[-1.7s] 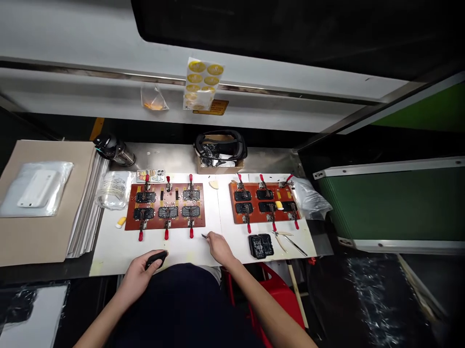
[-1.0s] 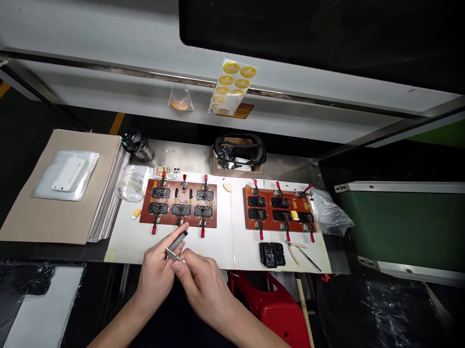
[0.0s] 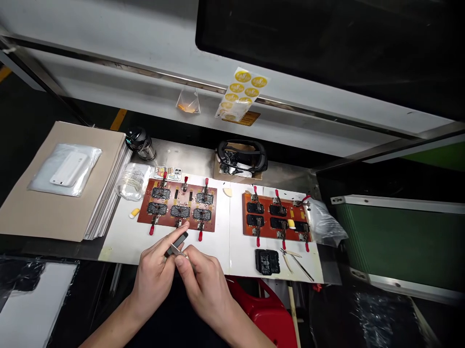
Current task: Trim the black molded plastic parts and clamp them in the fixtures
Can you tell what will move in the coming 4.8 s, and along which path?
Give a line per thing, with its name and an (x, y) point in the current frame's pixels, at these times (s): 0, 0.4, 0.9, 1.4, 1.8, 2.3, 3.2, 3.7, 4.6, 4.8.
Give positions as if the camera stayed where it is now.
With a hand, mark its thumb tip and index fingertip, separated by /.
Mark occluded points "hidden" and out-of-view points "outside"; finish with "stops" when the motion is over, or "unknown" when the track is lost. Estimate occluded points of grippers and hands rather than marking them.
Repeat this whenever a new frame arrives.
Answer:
white trimming knife: (182, 254) (180, 254) (219, 230) (206, 238) (195, 245) (174, 257) (176, 255) (178, 254) (182, 248) (193, 238)
left hand: (176, 248)/(185, 225) (171, 251)/(183, 226) (180, 249)/(187, 230) (178, 236)/(180, 224) (186, 250)/(187, 244) (185, 242)/(190, 227) (181, 245)/(188, 229) stops
right hand: (179, 258)/(186, 273) (176, 258)/(185, 275) (217, 227)/(214, 242) unknown

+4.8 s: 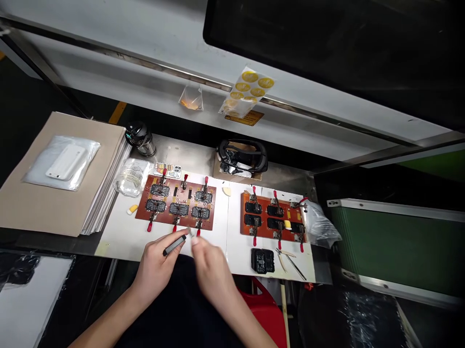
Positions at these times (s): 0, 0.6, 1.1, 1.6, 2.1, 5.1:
black molded plastic part: (174, 246) (177, 244) (176, 245) (176, 246) (176, 244) (255, 273)
white trimming knife: (194, 238) (174, 254) (175, 253) (215, 233) (221, 222) (220, 243)
left hand: (181, 242)/(189, 230) (184, 241)/(192, 228) (184, 244)/(190, 229) (184, 241)/(190, 231) (182, 241)/(189, 230) (367, 290)/(341, 277)
right hand: (195, 239)/(196, 257) (175, 256)/(177, 274) (176, 255)/(176, 271) (213, 228)/(208, 242) (212, 221)/(211, 236) unknown

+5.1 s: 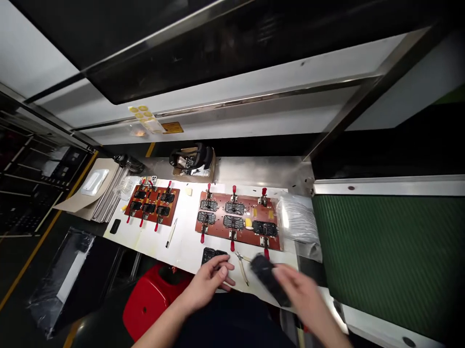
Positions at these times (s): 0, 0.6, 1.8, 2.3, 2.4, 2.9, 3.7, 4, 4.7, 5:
black molded plastic part: hidden (209, 258) (247, 241) (261, 221) (263, 217) stops
left hand: (225, 267)/(228, 259) (187, 243)/(191, 234) (248, 235)/(249, 226) (261, 221)/(261, 209) (260, 218)/(260, 206) (258, 215)/(263, 206) (257, 213)/(262, 206) (257, 212)/(263, 206) (229, 207)/(236, 201) (230, 208)/(234, 202)

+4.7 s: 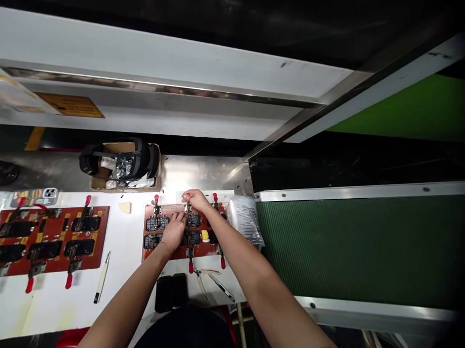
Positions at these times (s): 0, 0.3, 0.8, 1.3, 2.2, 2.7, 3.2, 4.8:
black molded plastic part: (191, 220) (190, 222) (162, 257) outside outside outside outside hidden
side cutters: (203, 278) (203, 278) (202, 278) (218, 304) outside outside (210, 302) (212, 278)
left hand: (183, 224)/(190, 214) (185, 225)/(188, 216) (168, 273)/(172, 274) outside/(180, 324) outside outside outside unknown
right hand: (184, 196)/(182, 198) (212, 222)/(204, 220) (203, 296)/(203, 271) (223, 334)/(215, 304) outside outside (212, 336)/(208, 305) unknown

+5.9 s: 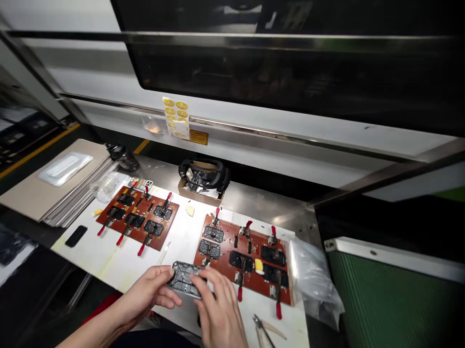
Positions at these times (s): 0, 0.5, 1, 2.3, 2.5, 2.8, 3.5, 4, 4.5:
white trimming knife: (163, 256) (163, 256) (163, 256) (163, 256) (163, 256) (163, 256) (163, 256) (160, 261) (62, 251)
black molded plastic part: (186, 278) (134, 237) (144, 209) (145, 203) stops
black molded plastic part: (127, 199) (127, 199) (127, 199) (127, 199) (127, 199) (130, 199) (121, 196) (59, 253) (65, 238)
left hand: (178, 270)/(182, 279) (114, 213)/(120, 221) (131, 202)/(135, 197) (136, 201)/(143, 196) (134, 201)/(140, 197) (120, 194)/(126, 189) (111, 194)/(117, 189) (47, 242)/(57, 249) (54, 227)/(65, 228)
right hand: (204, 298)/(193, 281) (132, 212)/(130, 227) (147, 206)/(145, 214) (151, 183)/(156, 189) unknown

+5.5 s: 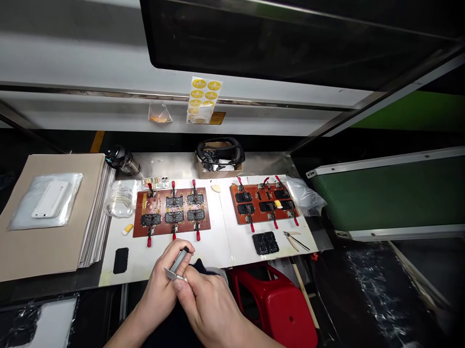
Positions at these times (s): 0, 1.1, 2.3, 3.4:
white trimming knife: (180, 278) (189, 273) hidden (180, 257)
black molded plastic part: (178, 262) (184, 258) (169, 247) (175, 246)
left hand: (189, 255)/(192, 256) (196, 251)/(198, 254) (179, 239)/(179, 230) (183, 246)/(187, 229)
right hand: (180, 280)/(182, 288) (188, 274)/(189, 282) unknown

